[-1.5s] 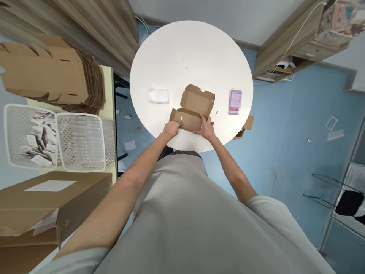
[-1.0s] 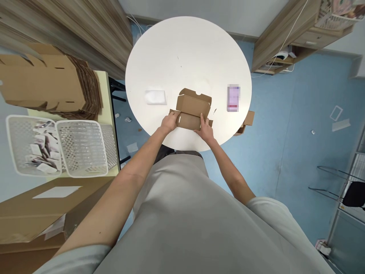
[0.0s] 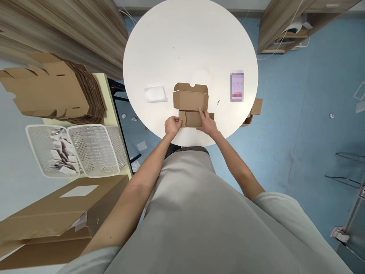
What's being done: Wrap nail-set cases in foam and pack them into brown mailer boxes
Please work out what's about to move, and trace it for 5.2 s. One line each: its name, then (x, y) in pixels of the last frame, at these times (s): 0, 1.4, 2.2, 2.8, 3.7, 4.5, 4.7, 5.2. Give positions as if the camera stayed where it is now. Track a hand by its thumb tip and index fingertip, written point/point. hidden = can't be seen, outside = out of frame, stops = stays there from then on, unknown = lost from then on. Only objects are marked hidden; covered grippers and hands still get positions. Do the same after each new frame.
white foam-wrapped nail case: (155, 94) (155, 94) (155, 94) (159, 95) (168, 118) (187, 130) (191, 122) (192, 119)
left hand: (181, 120)/(180, 120) (179, 121)/(179, 119) (179, 121)/(180, 120) (163, 97)/(156, 87) (170, 125)/(165, 123) (185, 132)/(184, 126) (188, 123)/(187, 120) (188, 121)/(188, 122)
right hand: (197, 128)/(198, 107) (200, 123)/(201, 123) (205, 122)/(202, 122) (211, 136)/(213, 135) (181, 133)/(181, 132) (186, 131)/(185, 127) (192, 122)/(195, 118) (200, 120)/(197, 119)

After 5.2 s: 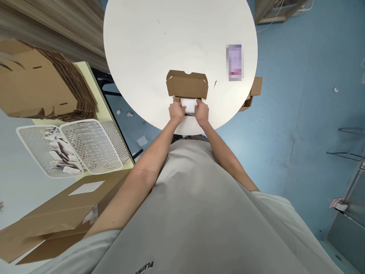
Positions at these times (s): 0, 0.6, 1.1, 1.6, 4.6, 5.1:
brown cardboard mailer box: (188, 93) (188, 93) (187, 94) (187, 94) (192, 131) (196, 133)
left hand: (184, 108)/(185, 108) (180, 106)/(179, 107) (176, 109)/(176, 107) (178, 106)/(174, 104) (180, 126)/(182, 124) (184, 125)/(186, 127)
right hand: (197, 105)/(194, 105) (198, 105)/(197, 108) (202, 109)/(201, 110) (199, 106)/(202, 110) (209, 126)/(208, 135) (210, 131)/(209, 133)

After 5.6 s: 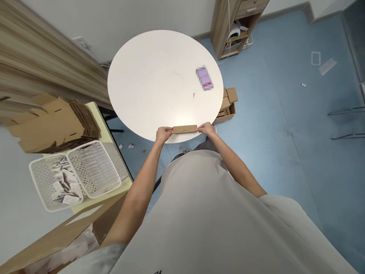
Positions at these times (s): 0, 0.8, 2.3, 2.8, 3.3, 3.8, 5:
brown cardboard mailer box: (185, 129) (240, 93) (227, 100) hidden hidden hidden hidden
left hand: (176, 132)/(174, 129) (234, 98)/(232, 99) unknown
right hand: (196, 130)/(198, 131) (250, 86)/(249, 96) (231, 94)/(230, 97) (227, 86)/(225, 90) (150, 126)/(153, 126) (106, 170)/(105, 170) (104, 183)/(94, 184)

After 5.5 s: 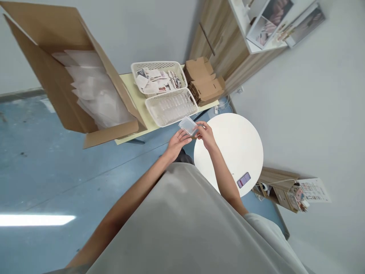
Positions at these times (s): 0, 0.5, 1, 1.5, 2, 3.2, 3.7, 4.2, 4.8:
clear hinged plastic case: (189, 126) (194, 140) (190, 140) (191, 142) (189, 142) (185, 142) (193, 138) (192, 138) (203, 138)
left hand: (190, 139)/(186, 129) (192, 145)/(187, 128) (190, 145)/(186, 130) (191, 146)/(186, 130) (190, 146)/(185, 132) (187, 148)/(183, 131) (189, 154)/(190, 133) (189, 156)/(192, 134) (192, 148)/(193, 130)
right hand: (195, 126)/(196, 124) (202, 141)/(201, 138) (195, 142)/(195, 137) (191, 150)/(190, 139) (190, 150)/(188, 140) (189, 153)/(183, 137) (209, 124)/(196, 129) (204, 132)/(199, 136) (211, 137)/(208, 143)

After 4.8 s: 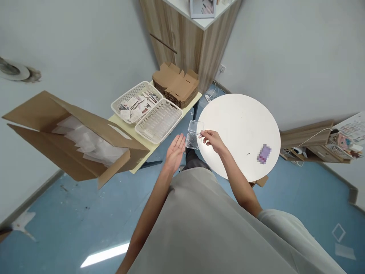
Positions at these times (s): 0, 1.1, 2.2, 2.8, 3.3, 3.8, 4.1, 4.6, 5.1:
clear hinged plastic case: (194, 135) (209, 134) stops
white card of press-on nails: hidden hidden (132, 119) (149, 113) (166, 107) (187, 136) (189, 139) (180, 139) (185, 138)
left hand: (185, 149)/(181, 132) (158, 133)/(157, 121) (137, 128)/(135, 124) (146, 137)/(144, 130) (162, 132)/(166, 128) (186, 139)/(187, 140) (192, 145)/(190, 141) (184, 142)/(181, 144) (182, 147)/(179, 139)
right hand: (199, 130)/(201, 136) (181, 106)/(182, 106) (131, 118)/(131, 119) unknown

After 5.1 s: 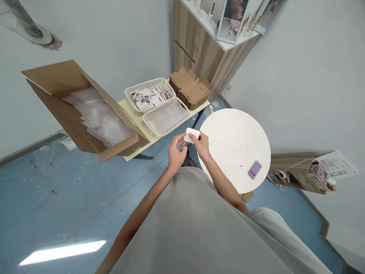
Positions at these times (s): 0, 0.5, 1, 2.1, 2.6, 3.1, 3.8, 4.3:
white card of press-on nails: (192, 135) (188, 141) (185, 137) (201, 133) (207, 134) (207, 144) (203, 147) (203, 149)
left hand: (188, 143)/(186, 136) (184, 139)/(184, 140) (183, 139)/(182, 138) (199, 132)/(198, 133) (205, 130)/(204, 133) (204, 142)/(203, 140) (200, 144)/(202, 142) (202, 145)/(204, 142)
right hand: (189, 134)/(188, 133) (184, 139)/(184, 139) (186, 140)/(186, 138) (207, 135)/(205, 135) (211, 138)/(207, 137) (210, 144)/(209, 147) (207, 148)/(207, 150) (209, 148)/(210, 147)

